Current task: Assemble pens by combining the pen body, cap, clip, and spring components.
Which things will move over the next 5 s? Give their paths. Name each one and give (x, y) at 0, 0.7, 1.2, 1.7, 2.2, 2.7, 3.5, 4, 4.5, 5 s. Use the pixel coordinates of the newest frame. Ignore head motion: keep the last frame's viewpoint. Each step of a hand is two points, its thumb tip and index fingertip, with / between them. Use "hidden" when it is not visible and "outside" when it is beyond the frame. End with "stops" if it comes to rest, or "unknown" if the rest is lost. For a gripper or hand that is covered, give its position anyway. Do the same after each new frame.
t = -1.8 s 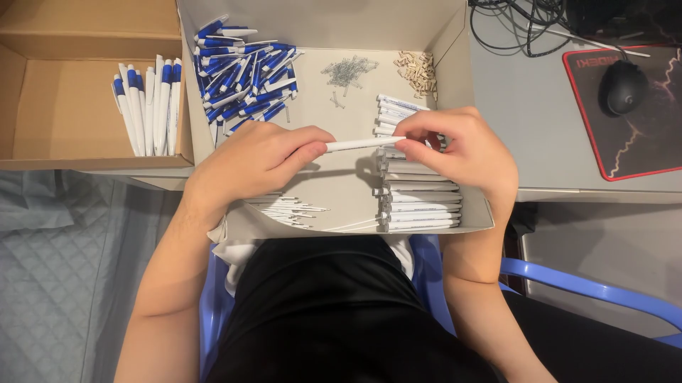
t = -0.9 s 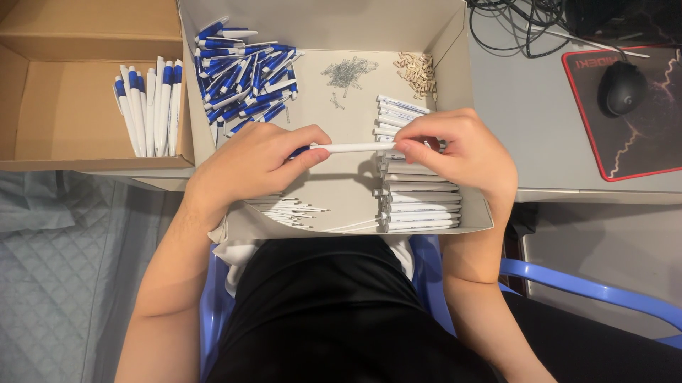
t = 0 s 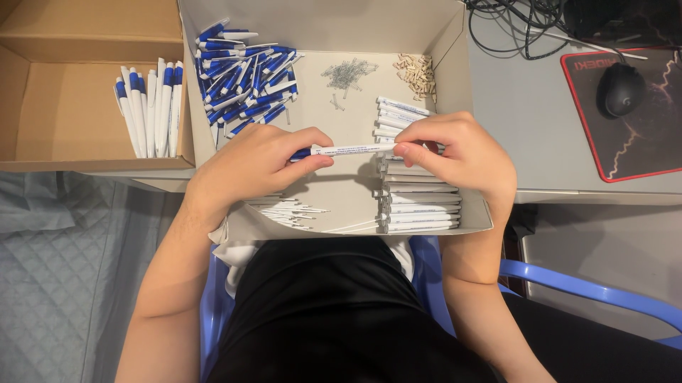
white pen with blue cap: (343, 150) (345, 150) (344, 151) (344, 150) (340, 154) (342, 151) (330, 148) (128, 3) (96, 64) (117, 69)
left hand: (326, 157)/(328, 154) (323, 147)/(323, 160) (326, 155)/(326, 159) (324, 155)/(325, 155) (321, 148)/(321, 160) (325, 157)/(343, 149) (314, 160)/(316, 143) (55, 57)/(56, 92) (51, 0)/(57, 11) (90, 12)/(90, 33)
right hand: (400, 142)/(395, 157) (400, 149)/(393, 148) (400, 145)/(397, 162) (397, 147)/(397, 163) (394, 159)/(389, 152) stops

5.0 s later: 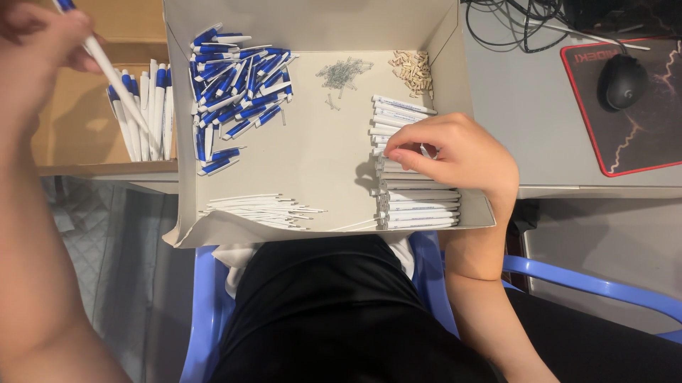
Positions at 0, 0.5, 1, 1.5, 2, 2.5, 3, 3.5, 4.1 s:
white pen with blue cap: (110, 72) (147, 108) (153, 114) (139, 111) stops
left hand: (84, 16)/(85, 36) (155, 75)/(144, 64) (163, 82)/(154, 74) (137, 74)/(121, 60) unknown
right hand: (393, 153)/(391, 157) (395, 148)/(391, 157) (398, 146)/(393, 158) (400, 147)/(395, 160) (399, 147)/(397, 160) (398, 127)/(404, 137) (320, 139)/(299, 133) (315, 137)/(289, 134) (313, 124)/(306, 129)

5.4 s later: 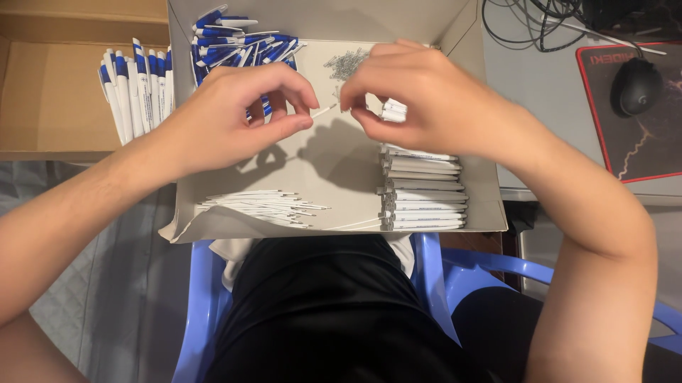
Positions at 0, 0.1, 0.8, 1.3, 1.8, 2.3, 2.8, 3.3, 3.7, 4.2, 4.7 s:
thin white ink refill: (299, 122) (302, 125) (306, 129) (306, 130) (300, 129) (302, 126) (297, 124) (296, 122) (295, 129) (292, 107) (298, 116)
small metal spring: (340, 104) (347, 113) (342, 117) (340, 122) (325, 124) (331, 125) (325, 120) (322, 118) (319, 126) (316, 104) (326, 118)
white pen barrel: hidden hidden hidden hidden hidden hidden (415, 101) (411, 102) (402, 77) (378, 111) (363, 129)
left hand: (306, 122)/(312, 114) (308, 125)/(314, 116) (313, 130)/(318, 125) (317, 133)/(322, 126) (319, 129)/(317, 118) (323, 135)/(321, 123) (305, 131)/(300, 125) (301, 127)/(291, 123) (298, 131)/(288, 129) (296, 109)/(288, 109) (299, 122)/(291, 122)
right hand: (354, 110)/(350, 113) (357, 112)/(351, 114) (357, 108)/(355, 114) (353, 114)/(352, 121) (352, 112)/(332, 121) (351, 120)/(342, 117) (399, 84)/(404, 89) (403, 89)/(405, 97) (399, 83)/(402, 76) (379, 114)/(373, 109) (363, 129)/(357, 116)

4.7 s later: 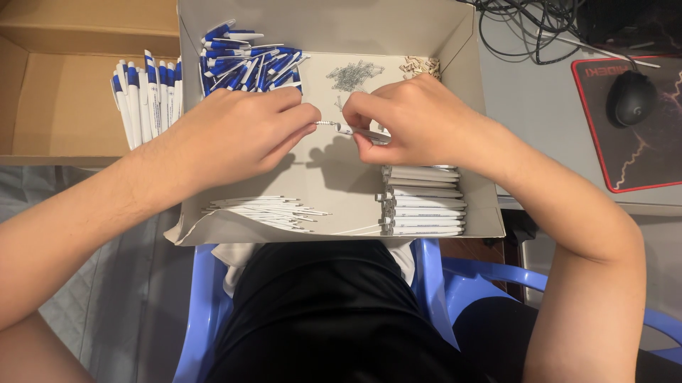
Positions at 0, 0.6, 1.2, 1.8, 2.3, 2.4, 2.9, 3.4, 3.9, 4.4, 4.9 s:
white pen barrel: (365, 134) (348, 140) (335, 141) (335, 142) (339, 150) (340, 151) (341, 150) (344, 149) (345, 149) (348, 148) (349, 152)
blue pen cap with white clip: hidden hidden hidden (278, 113) (278, 113) (278, 115) (284, 122) (280, 128) (287, 131) (330, 162) (327, 164)
left hand: (304, 127)/(296, 128) (302, 134)/(298, 130) (314, 136)/(334, 109) (322, 108)/(325, 88) (272, 113)/(265, 114) (271, 113)/(270, 115) (270, 119)/(269, 122) (269, 122)/(279, 130) (280, 131)/(287, 128) (315, 157)/(348, 145) (314, 173)/(350, 146)
right hand: (365, 135)/(360, 122) (348, 140)/(337, 133) (341, 153)/(343, 141) (341, 153)/(341, 139) (342, 156)/(341, 150) (343, 158)/(342, 151) (343, 157)/(343, 153) (347, 154)/(350, 156) (349, 154)/(358, 159) (349, 153)/(379, 157) (371, 118)/(359, 106)

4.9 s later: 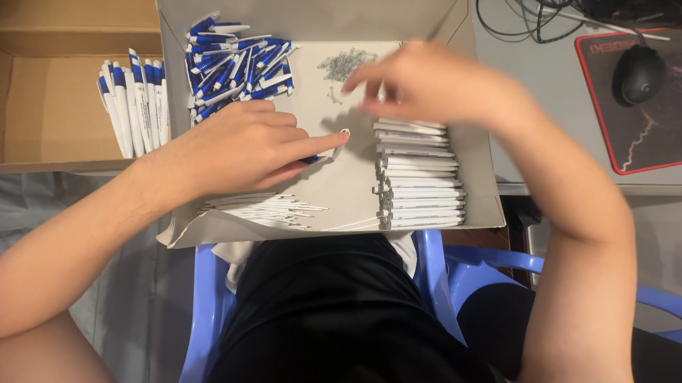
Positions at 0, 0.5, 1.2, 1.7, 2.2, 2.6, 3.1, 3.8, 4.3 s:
blue pen cap with white clip: (313, 159) (310, 159) (309, 161) (304, 161) (306, 163) (302, 166) (297, 169) (297, 168) (302, 143)
small beige plastic pen part: hidden hidden (364, 103) (348, 130) (346, 134) hidden hidden hidden hidden
left hand: (306, 167)/(342, 138) (301, 163)/(342, 137) (300, 166)/(343, 140) (298, 167)/(339, 140) (300, 167)/(342, 141) (277, 156)/(343, 142) (275, 160)/(339, 138) (272, 161)/(335, 140) (294, 142)/(292, 138)
right hand: (362, 108)/(349, 96) (428, 73)/(426, 90) (366, 105)/(370, 105) (359, 129)/(353, 130) (357, 129)/(348, 134) (354, 133)/(350, 131) (344, 136)/(345, 126) (348, 131)/(337, 125) (349, 135)/(337, 130)

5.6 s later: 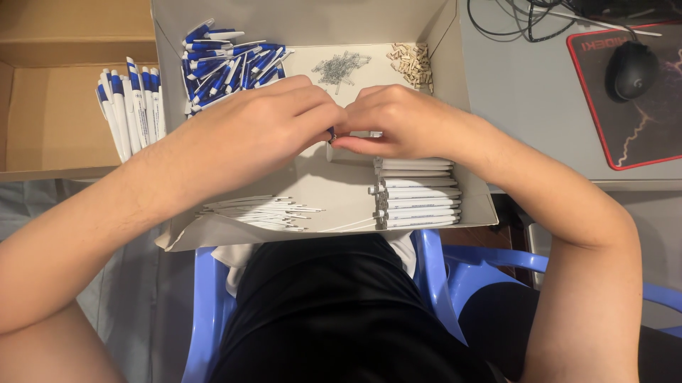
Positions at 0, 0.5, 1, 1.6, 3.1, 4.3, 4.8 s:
white pen barrel: (329, 150) (329, 151) (328, 151) (329, 152) (344, 108) (370, 135) (369, 137)
blue pen cap with white clip: (330, 133) (332, 135) (329, 137) (329, 139) (303, 108) (311, 148) (309, 146)
left hand: (315, 135)/(319, 136) (317, 136)/(320, 142) (309, 139)/(324, 139) (321, 141)/(315, 143) (311, 112)/(323, 107) (308, 159)/(318, 145) (307, 155)/(314, 143)
right hand: (335, 148)/(339, 143) (336, 147)/(336, 145) (336, 149)/(340, 145) (333, 160)/(349, 151) (345, 116)/(331, 97) (419, 127)/(412, 125) (413, 130)/(407, 129)

